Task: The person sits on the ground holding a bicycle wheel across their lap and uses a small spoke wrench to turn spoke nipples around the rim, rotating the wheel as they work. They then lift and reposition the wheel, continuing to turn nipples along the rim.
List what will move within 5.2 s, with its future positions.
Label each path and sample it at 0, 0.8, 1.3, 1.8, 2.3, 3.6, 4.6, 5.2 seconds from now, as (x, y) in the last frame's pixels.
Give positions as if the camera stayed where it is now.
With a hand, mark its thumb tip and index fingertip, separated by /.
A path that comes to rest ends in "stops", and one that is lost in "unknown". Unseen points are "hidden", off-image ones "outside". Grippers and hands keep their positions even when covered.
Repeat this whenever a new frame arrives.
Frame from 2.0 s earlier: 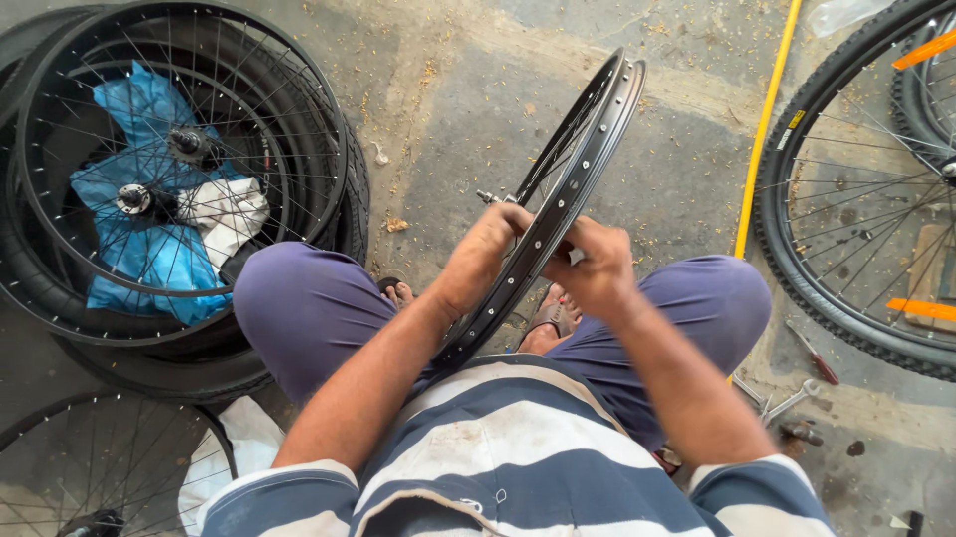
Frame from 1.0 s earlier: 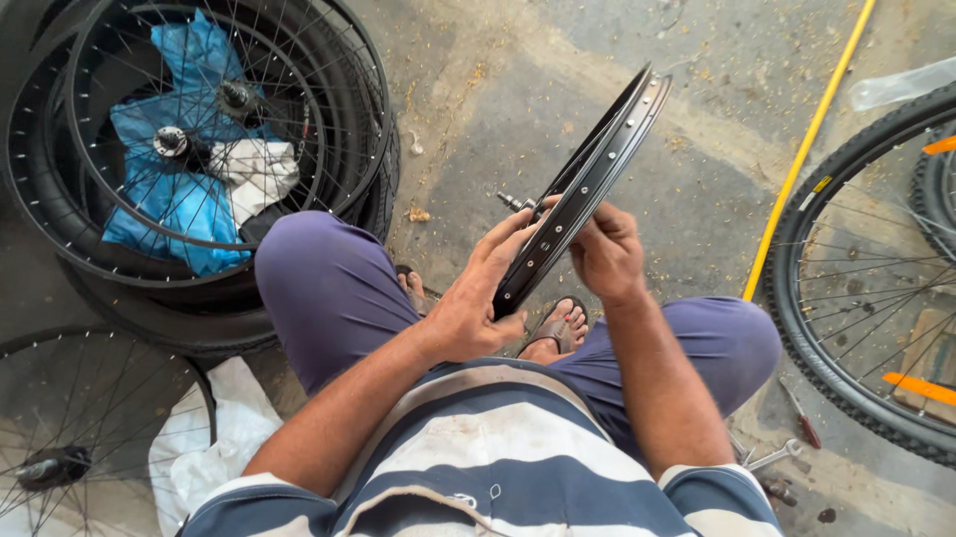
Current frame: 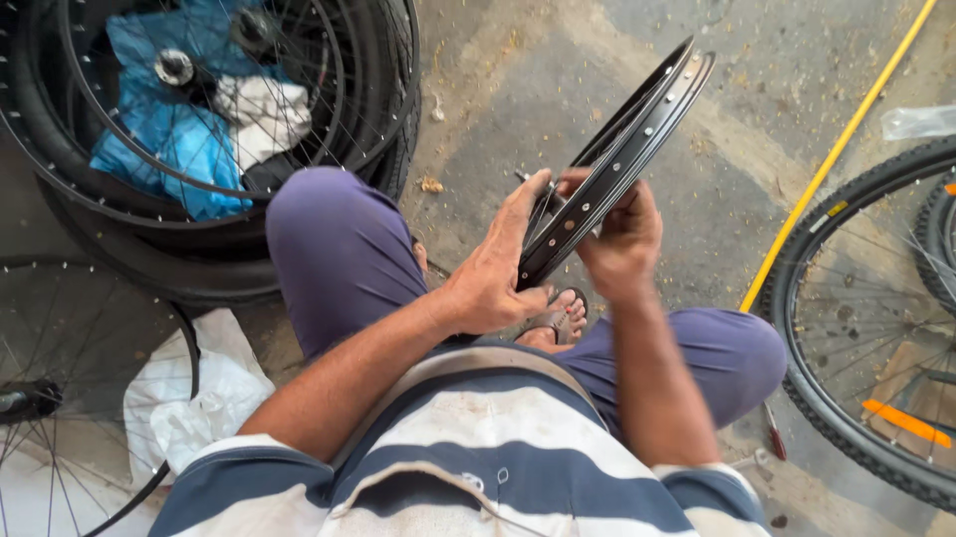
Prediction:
black spoked bicycle wheel without tire: (592, 188) (601, 187) (605, 188) (598, 185) (600, 189) (594, 188) (575, 172) (580, 183)
small round metal spoke wrench: hidden (608, 227) (606, 223) (604, 219) hidden hidden hidden (458, 196)
left hand: (548, 290)/(536, 171) (547, 293)/(533, 178) (546, 290)/(536, 176) (540, 287)/(530, 174) (545, 288)/(539, 179) (553, 273)/(547, 195) (543, 267)/(533, 185) (557, 270)/(553, 187)
right hand: (566, 205)/(588, 184) (559, 204)/(588, 217) (555, 202)/(559, 189) (554, 194)/(591, 213) (574, 232)/(567, 189) (587, 209)/(601, 182) (561, 201)/(583, 196) (592, 184)/(578, 175)

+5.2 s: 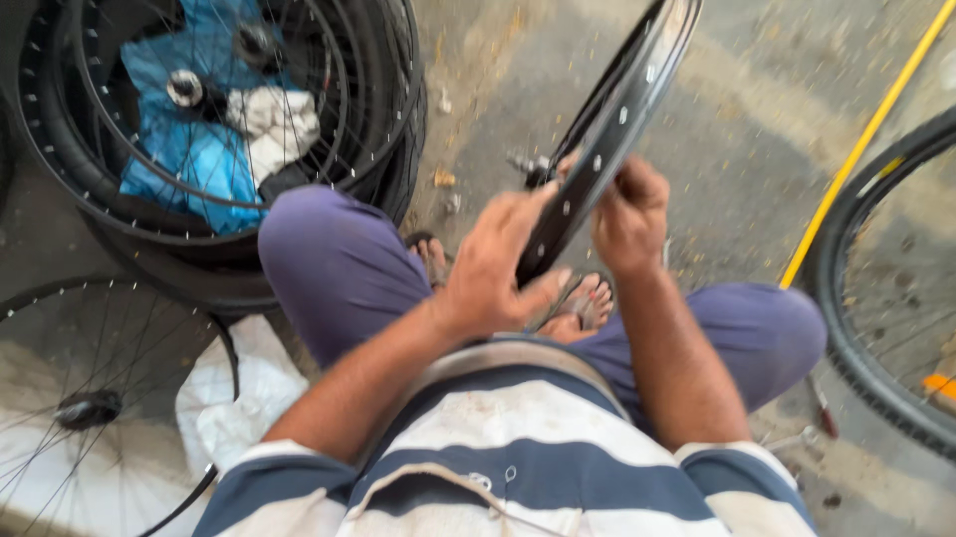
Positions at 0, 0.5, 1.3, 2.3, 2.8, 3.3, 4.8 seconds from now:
black spoked bicycle wheel without tire: (583, 176) (581, 177) (552, 180) (573, 167) (561, 185) (568, 179) (564, 176)
small round metal spoke wrench: (453, 203) hidden hidden (595, 185) (589, 194) (585, 187) hidden
left hand: (562, 271)/(550, 186) (495, 133)/(476, 115) (487, 170)/(476, 167) (591, 203)/(593, 143) (554, 226)/(536, 132) (543, 229)/(538, 156) (546, 235)/(506, 137)
right hand: (598, 174)/(584, 165) (629, 184)/(600, 172) (550, 186)/(531, 182) (610, 176)/(609, 139) (571, 179)/(571, 177) (550, 198)/(577, 181) (551, 175)/(543, 153)

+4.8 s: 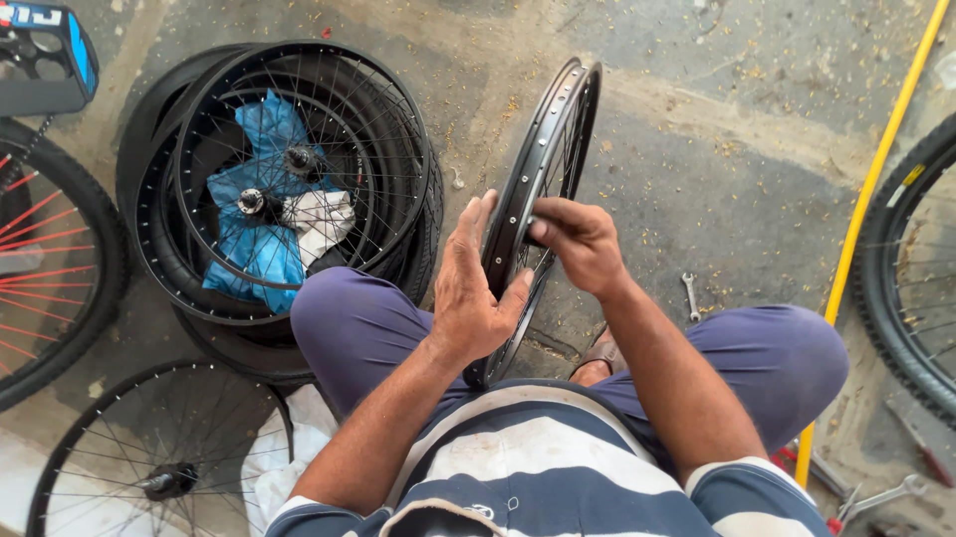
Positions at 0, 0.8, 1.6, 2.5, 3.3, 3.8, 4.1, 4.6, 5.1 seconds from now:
left hand: (525, 277)/(472, 199) (545, 294)/(463, 205) (544, 295)/(471, 206) (533, 291)/(476, 204) (546, 299)/(486, 208) stops
right hand: (531, 226)/(522, 209) (530, 211)/(536, 193) (562, 238)/(527, 217) (539, 232)/(539, 205) (545, 259)/(515, 219) (528, 228)/(555, 228) (563, 251)/(529, 223) (528, 225)/(527, 186) (537, 225)/(565, 204)

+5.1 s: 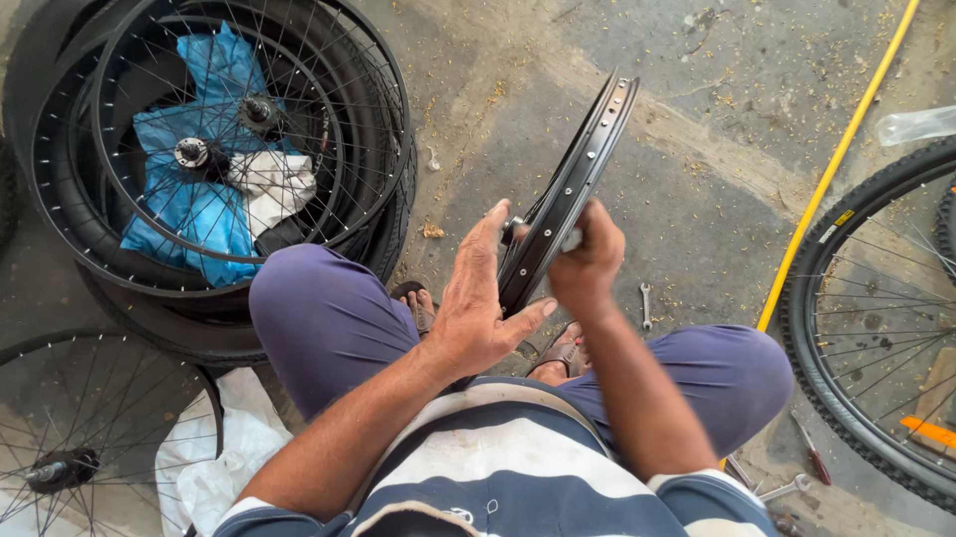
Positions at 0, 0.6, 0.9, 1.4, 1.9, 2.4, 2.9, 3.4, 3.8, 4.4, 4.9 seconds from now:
black spoked bicycle wheel without tire: (548, 228) (528, 231) (536, 232) (538, 231) (545, 230) (547, 232) (553, 232) stops
small round metal spoke wrench: (571, 239) (558, 232) hidden hidden hidden hidden hidden hidden (590, 281) (579, 267) (583, 266)
left hand: (547, 308)/(495, 209) (520, 303)/(498, 216) (541, 312)/(487, 207) (547, 317)/(482, 208) (546, 318)/(480, 210) (552, 322)/(483, 211) (557, 327)/(496, 216) (534, 320)/(503, 209) (527, 249)/(560, 247) (534, 248)/(567, 241) (539, 244)/(565, 237)
right hand: (530, 228)/(561, 210) (565, 240)/(567, 234) (541, 234)/(520, 227) (515, 248)/(516, 222) (561, 236)/(544, 232) (529, 280)/(510, 241) (550, 277)/(542, 234) (542, 273)/(535, 233) (554, 264)/(561, 241) (535, 251)/(550, 229) (542, 245)/(571, 254)

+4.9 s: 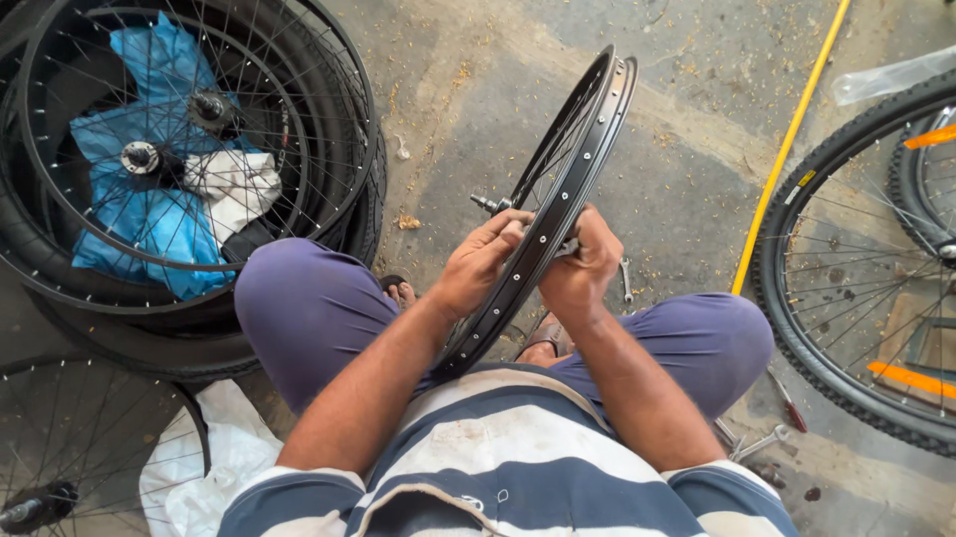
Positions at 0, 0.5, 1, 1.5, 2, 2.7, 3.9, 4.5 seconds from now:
black spoked bicycle wheel without tire: (538, 216) (536, 215) (540, 204) (520, 214) (519, 215) (523, 211) stops
small round metal spoke wrench: (568, 246) (573, 246) (563, 230) hidden hidden (541, 235) hidden hidden
left hand: (521, 227)/(546, 218) (520, 216)/(553, 225) (512, 315)/(503, 236) (515, 287)/(466, 181) (534, 294)/(464, 188) (533, 290)/(454, 187) (532, 285)/(451, 187) (538, 289)/(462, 189)
right hand: (524, 228)/(554, 235) (528, 258)/(525, 221) (545, 226)/(566, 189) (534, 206)/(514, 194) (516, 237)/(529, 223) (502, 226)/(526, 225) (494, 209)/(493, 179) (533, 237)/(537, 208)

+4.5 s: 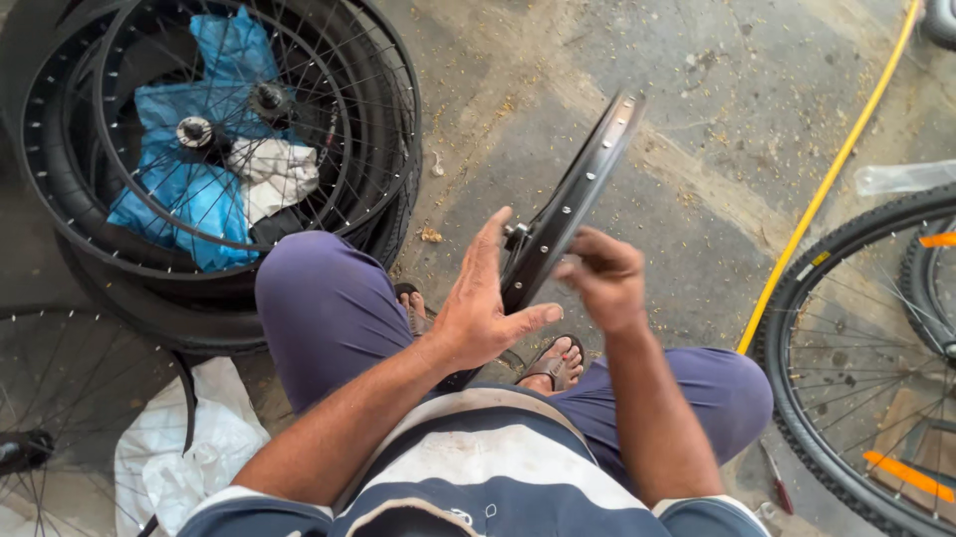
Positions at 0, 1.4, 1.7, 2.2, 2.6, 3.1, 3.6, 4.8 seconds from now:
black spoked bicycle wheel without tire: (556, 233) (567, 238) (574, 244) (547, 241) (547, 242) (552, 241) (552, 243) (572, 242)
small round metal spoke wrench: hidden (578, 271) (580, 261) (584, 243) hidden hidden hidden (572, 291)
left hand: (556, 316)/(498, 210) (562, 322)/(504, 214) (571, 330)/(516, 217) (518, 321)/(514, 242) (548, 320)/(504, 215) (552, 326)/(505, 217) (552, 326)/(500, 215) (567, 343)/(512, 226)
right hand: (556, 267)/(564, 241) (539, 272)/(553, 247) (577, 291)/(546, 254) (579, 255)/(591, 238) (556, 245)/(531, 238) (549, 275)/(542, 263) (521, 267)/(531, 239) (550, 256)/(585, 268)

